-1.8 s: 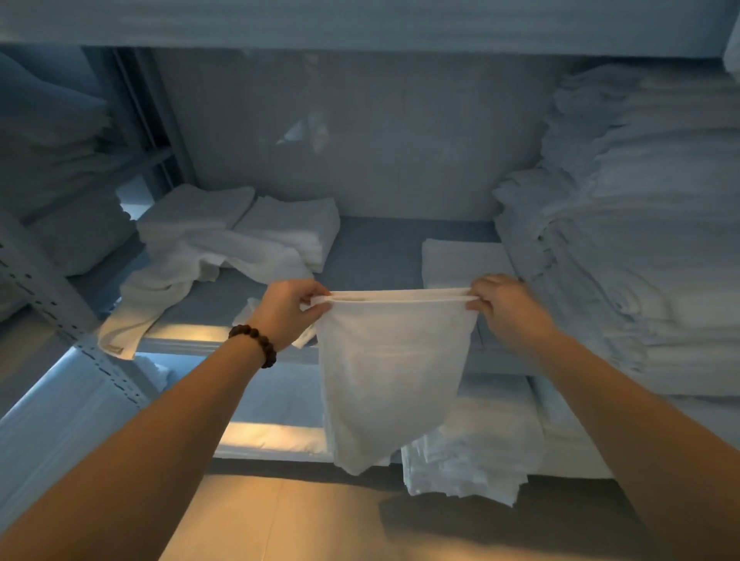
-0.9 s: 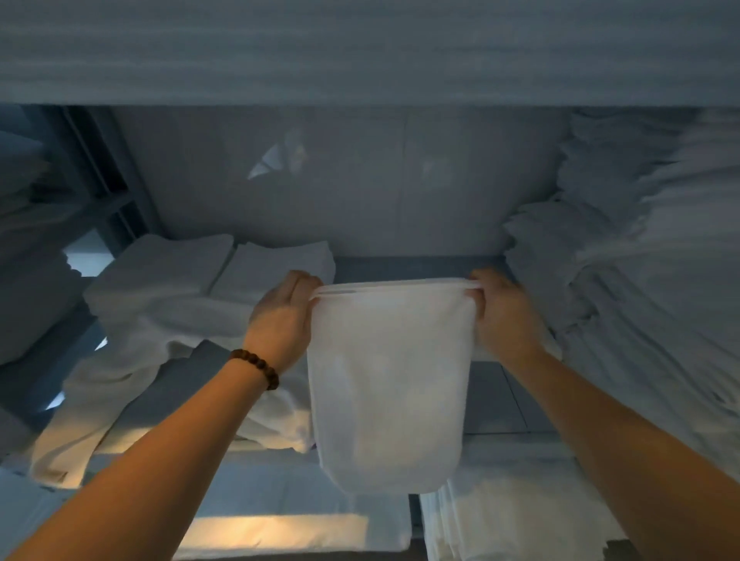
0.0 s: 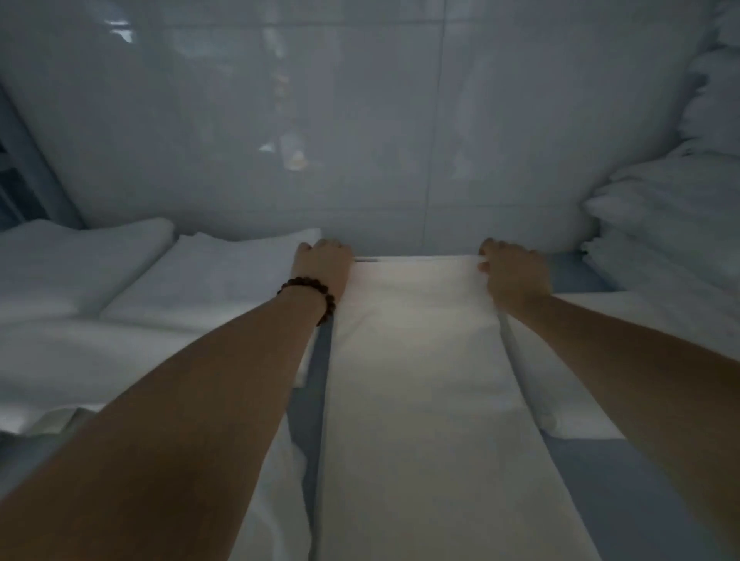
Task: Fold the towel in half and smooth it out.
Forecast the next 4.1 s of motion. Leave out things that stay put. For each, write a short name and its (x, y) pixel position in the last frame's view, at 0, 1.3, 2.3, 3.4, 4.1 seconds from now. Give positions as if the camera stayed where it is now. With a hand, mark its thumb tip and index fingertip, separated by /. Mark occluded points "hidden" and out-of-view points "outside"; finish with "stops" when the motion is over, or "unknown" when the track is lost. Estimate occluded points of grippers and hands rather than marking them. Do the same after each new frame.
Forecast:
white towel: (425, 399) (424, 410) (442, 418) (440, 422) (443, 428)
left hand: (335, 259)/(341, 255) (429, 445)/(420, 394) (347, 553)/(376, 483) outside outside
right hand: (489, 258)/(488, 255) (442, 424)/(438, 382) outside/(534, 534) outside/(540, 532) outside/(560, 542)

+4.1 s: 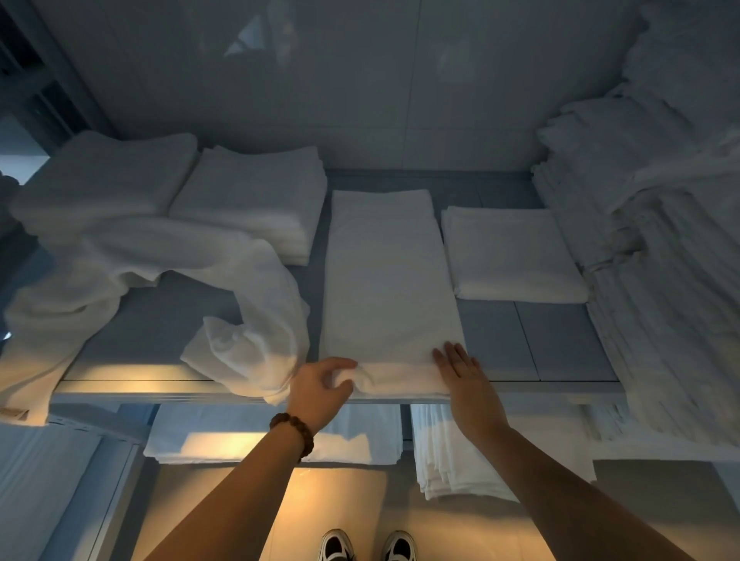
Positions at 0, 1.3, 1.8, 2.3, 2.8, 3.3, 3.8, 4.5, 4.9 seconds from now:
white towel: (387, 287) (388, 286) (389, 286) (392, 304) (394, 317) (388, 378) (397, 468) (416, 396) (401, 359)
left hand: (348, 378)/(357, 364) (379, 365)/(375, 332) (388, 360)/(379, 324) (362, 403)/(375, 352) (376, 421)/(373, 373) (336, 482)/(343, 457) (315, 533)/(328, 524) (316, 352)/(331, 312) (323, 305)/(330, 286)
right hand: (459, 382)/(440, 340) (423, 362)/(430, 327) (397, 352)/(396, 320) (422, 423)/(409, 359) (449, 439)/(422, 395) (464, 553)/(444, 503) outside/(515, 550) (514, 352)/(497, 320) (463, 293)/(443, 281)

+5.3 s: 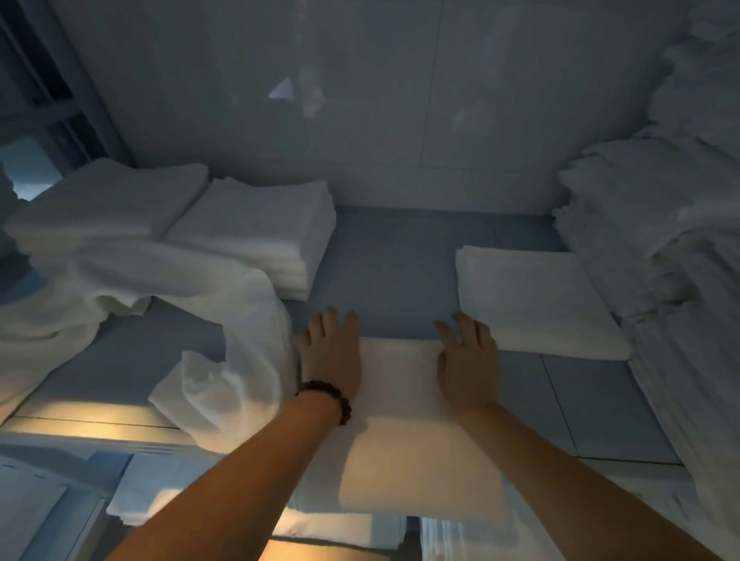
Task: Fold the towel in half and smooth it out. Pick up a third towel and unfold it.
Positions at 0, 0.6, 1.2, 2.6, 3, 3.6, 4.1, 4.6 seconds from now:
white towel: (399, 422) (392, 378) (400, 389) (400, 398) (454, 317) (519, 306) (517, 307) (522, 299)
left hand: (343, 341)/(349, 311) (392, 345)/(386, 315) (391, 407)/(380, 364) (353, 384)/(363, 365) (416, 306)/(427, 290) (510, 282)/(505, 260) (517, 300)/(493, 278) (396, 335)/(361, 304)
right hand: (447, 356)/(440, 326) (398, 345)/(398, 316) (408, 397)/(420, 358) (451, 392)/(442, 354) (515, 322)/(510, 280) (597, 304)/(596, 287) (584, 305)/(590, 287) (461, 311)/(460, 281)

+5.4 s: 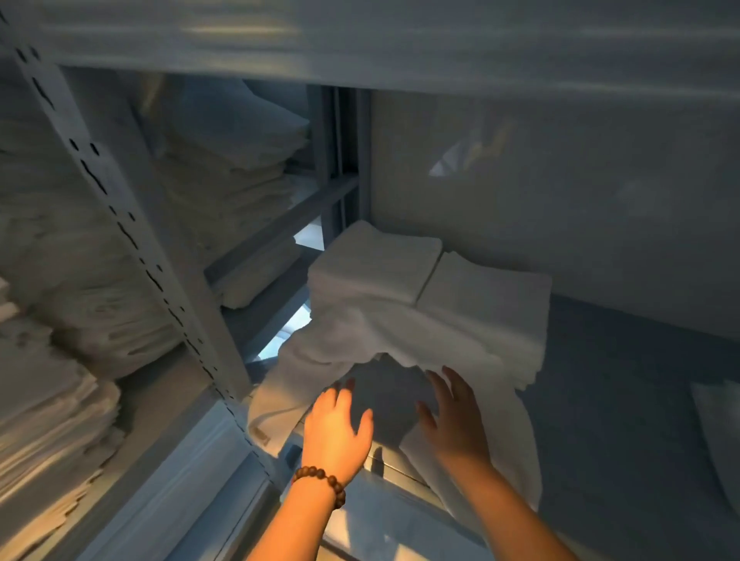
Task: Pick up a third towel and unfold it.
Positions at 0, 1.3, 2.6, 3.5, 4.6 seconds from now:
white towel: (399, 335) (387, 401) (577, 465) (561, 465) (563, 478)
left hand: (367, 407)/(350, 391) (405, 361)/(420, 347) (540, 362)/(544, 371) (629, 386)/(613, 364) (637, 432)/(605, 403)
right hand: (420, 397)/(427, 367) (460, 348)/(450, 349) outside (603, 365)/(603, 358) (646, 362)/(644, 369)

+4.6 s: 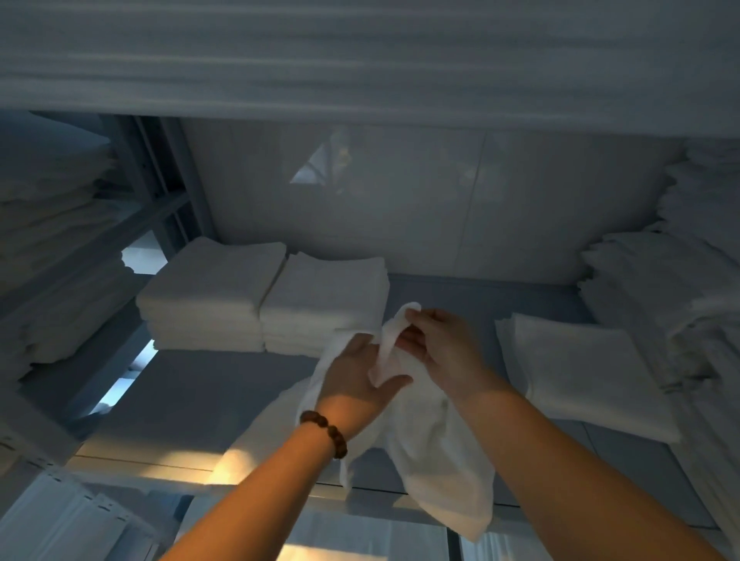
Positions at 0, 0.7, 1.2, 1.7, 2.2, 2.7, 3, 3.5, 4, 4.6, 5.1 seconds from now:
white towel: (410, 428) (402, 424) (405, 440) (403, 438) (424, 449) (377, 531) outside outside outside outside outside
left hand: (408, 370)/(392, 354) (348, 344)/(349, 350) (373, 337)/(371, 339) (375, 334)/(377, 330) (381, 341)/(369, 343) (341, 370)/(329, 373) (296, 457)/(243, 476) (270, 523)/(252, 517) (306, 554)/(295, 533) outside (258, 531)/(243, 559)
right hand: (406, 313)/(403, 319) (459, 333)/(467, 339) (366, 346)/(382, 346) (369, 335)/(380, 333) (370, 336)/(382, 340) (351, 322)/(369, 332) (343, 306)/(365, 315) (482, 294)/(519, 298) (592, 306)/(627, 307) outside outside

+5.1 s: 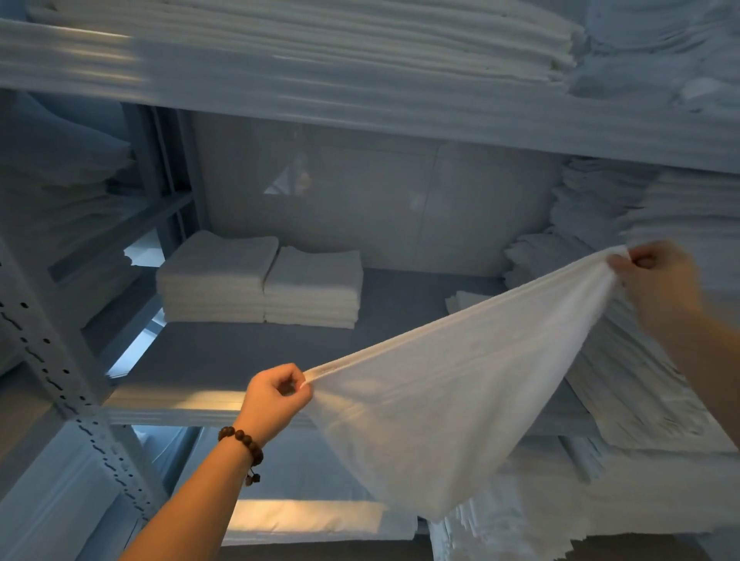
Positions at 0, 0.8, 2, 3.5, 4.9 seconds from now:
white towel: (457, 387) (418, 409) (435, 460) (377, 419) (410, 398)
left hand: (308, 387)/(303, 395) (284, 317)/(276, 320) (423, 349)/(423, 345) (352, 330)/(372, 325) (352, 327)/(347, 321)
right hand: (610, 256)/(616, 256) (568, 353)/(572, 354) (432, 350)/(436, 347) (416, 425)/(402, 402) (486, 343)/(483, 336)

